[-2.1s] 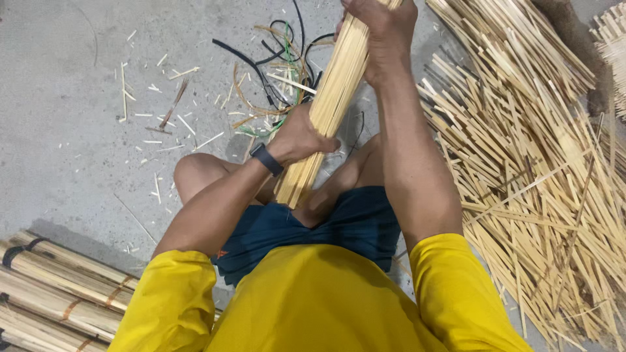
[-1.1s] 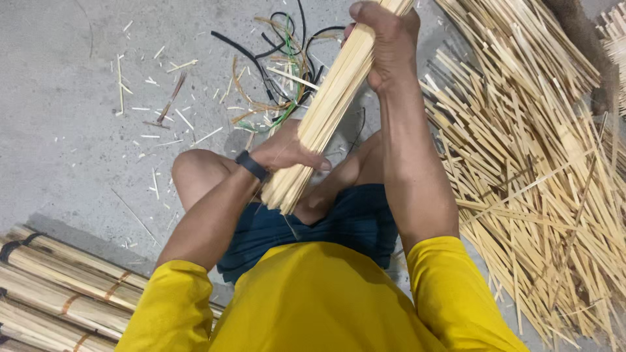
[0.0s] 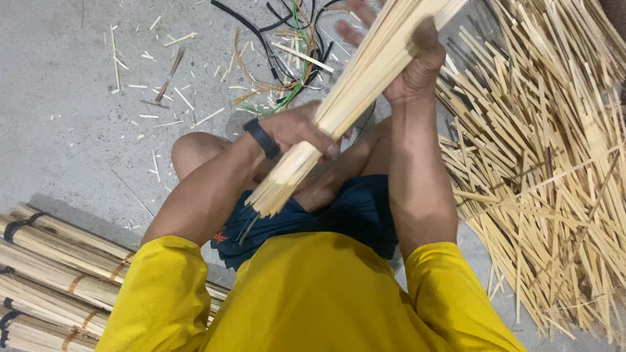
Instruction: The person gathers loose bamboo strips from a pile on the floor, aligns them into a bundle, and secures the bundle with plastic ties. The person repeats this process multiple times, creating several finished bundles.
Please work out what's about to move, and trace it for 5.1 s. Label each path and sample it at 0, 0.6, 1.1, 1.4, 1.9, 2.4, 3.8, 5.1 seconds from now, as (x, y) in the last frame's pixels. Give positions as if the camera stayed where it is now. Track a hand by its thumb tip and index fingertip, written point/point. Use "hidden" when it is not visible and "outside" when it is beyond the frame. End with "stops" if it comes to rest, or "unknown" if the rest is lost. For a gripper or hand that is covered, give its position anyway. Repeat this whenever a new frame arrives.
bundle of bamboo strips: (362, 78) (335, 64) (249, 39) (188, 50) (184, 42) (189, 57) (294, 123) (342, 145)
orange plastic tie: (246, 72) (246, 72) (246, 72) (246, 72) (255, 74) outside (251, 139) (332, 131)
left hand: (335, 153)/(347, 136) (331, 118)/(328, 102) (256, 76)/(241, 53) (201, 94)/(182, 84) (188, 127)/(172, 122) (205, 132)/(189, 121) (260, 147)/(262, 118) (320, 164)/(328, 139)
right hand: (397, 17)/(387, 21) (377, 8)/(361, 5) unknown

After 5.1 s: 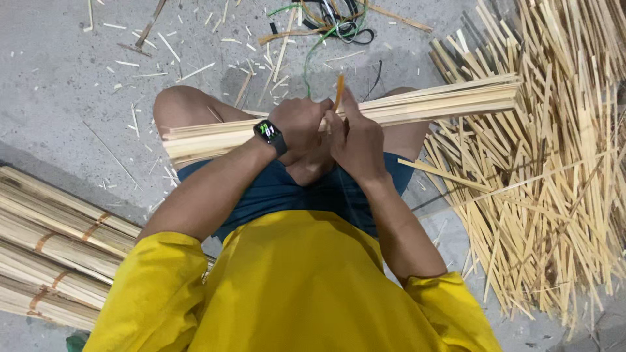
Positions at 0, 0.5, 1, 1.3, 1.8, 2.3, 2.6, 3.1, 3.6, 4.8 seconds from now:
bundle of bamboo strips: (342, 115) (346, 116) (346, 115) (350, 110) (344, 111) (345, 103) (339, 104) (342, 100) (341, 124) (342, 128)
orange plastic tie: (338, 96) (343, 109) (335, 122) (347, 107) (337, 120) (332, 114) (333, 108) (337, 105) (339, 124) (338, 135)
left hand: (317, 133)/(328, 107) (330, 124)/(322, 110) (326, 122)/(320, 108) (331, 127)/(339, 117) (328, 124)/(333, 118) (324, 116)/(331, 112) (324, 95)/(320, 91) (324, 61)/(333, 63) (331, 71)/(338, 72) (332, 126)/(331, 122)
right hand: (331, 117)/(338, 95) (344, 119)/(340, 136) (334, 136)/(334, 149) (342, 118)/(341, 128) (338, 139)/(337, 133) (340, 118)/(330, 112) (341, 128)/(346, 134) (346, 113)/(337, 130) (339, 127)/(342, 140) (341, 141)/(345, 137)

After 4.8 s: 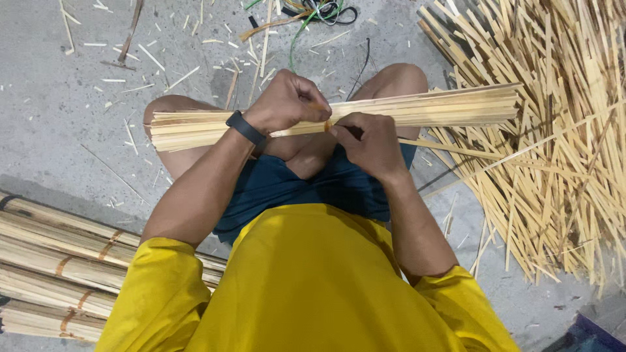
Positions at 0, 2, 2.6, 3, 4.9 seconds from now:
bundle of bamboo strips: (335, 114) (346, 8) outside outside (278, 14)
orange plastic tie: (328, 122) (336, 5) hidden hidden hidden
left hand: (324, 114)/(323, 110) (347, 42)/outside (369, 43)/outside (405, 20)/outside (282, 63)/(261, 3)

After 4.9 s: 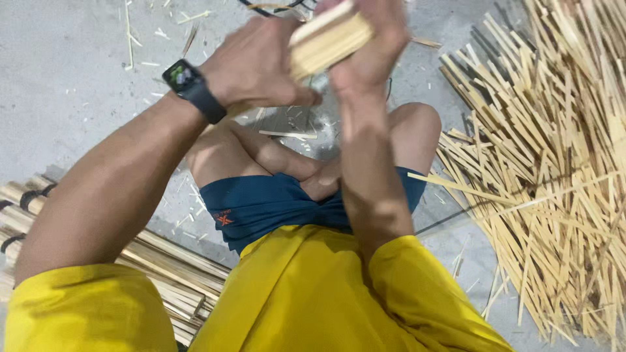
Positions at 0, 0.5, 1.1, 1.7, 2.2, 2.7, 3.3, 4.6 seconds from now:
bundle of bamboo strips: (308, 59) (185, 146) (184, 150) (184, 163) (187, 168) (182, 169) (214, 173) (221, 162)
orange plastic tie: hidden hidden (162, 166) (168, 180) (169, 183) (165, 182) (182, 190) (188, 181)
black rubber tie: hidden hidden outside (266, 60) (273, 95) (277, 99) (308, 127) (319, 117)
left hand: (306, 98)/(295, 47) (260, 111)/(247, 102) (249, 101)/(241, 86) (269, 97)/(246, 73) (276, 115)/(248, 76) (279, 115)/(265, 93) (300, 138)/(295, 123) (315, 138)/(302, 125)
right hand: outside (358, 27)/(355, 31) outside (288, 70)/(291, 80) (284, 106)/(284, 111) (286, 111)/(284, 114) (312, 106)/(308, 97) (346, 141)/(345, 148)

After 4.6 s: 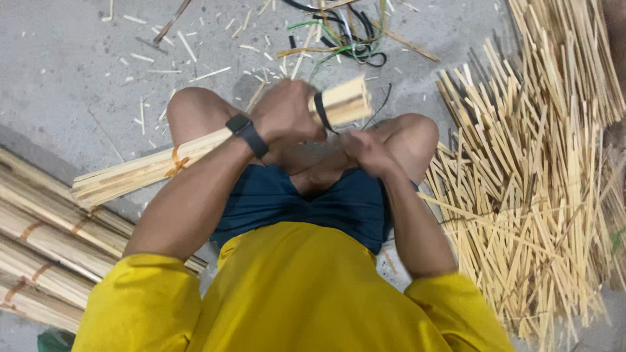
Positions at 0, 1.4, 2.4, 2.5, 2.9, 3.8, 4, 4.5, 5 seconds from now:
bundle of bamboo strips: (217, 145) (211, 156) (216, 173) (213, 170) (215, 164) (248, 176) (228, 177) (233, 164) (230, 170)
orange plastic tie: (177, 161) (185, 170) (191, 181) (193, 180) (188, 177) (201, 182) stops
black rubber tie: (323, 111) (320, 104) (329, 124) (327, 117) (325, 113) (342, 165) (344, 147) (337, 116) (341, 118)
left hand: (322, 134)/(308, 117) (315, 118)/(319, 73) (344, 147)/(320, 124) (336, 130)/(314, 97) (333, 120)/(318, 97) (343, 183)/(329, 146) (349, 164)/(340, 122) (343, 125)/(332, 87) (334, 136)/(340, 99)
right hand: (343, 140)/(341, 146) (327, 125)/(332, 118) (357, 54)/(342, 46) (359, 102)/(356, 99) (370, 180)/(373, 181) (360, 122)/(350, 111) (359, 141)/(355, 128) (353, 140)/(363, 128) (342, 129)/(353, 133)

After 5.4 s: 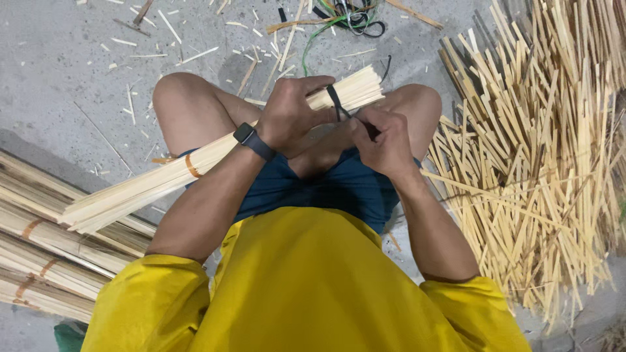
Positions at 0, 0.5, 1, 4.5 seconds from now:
bundle of bamboo strips: (221, 151) (224, 146) (227, 144) outside
black rubber tie: (336, 103) (331, 99) (325, 89) hidden
left hand: (338, 115)/(332, 76) (336, 110)/(327, 81) (324, 98)/(321, 71) outside
right hand: (352, 122)/(355, 127) (335, 121)/(339, 119) (333, 108)/(342, 109) unknown

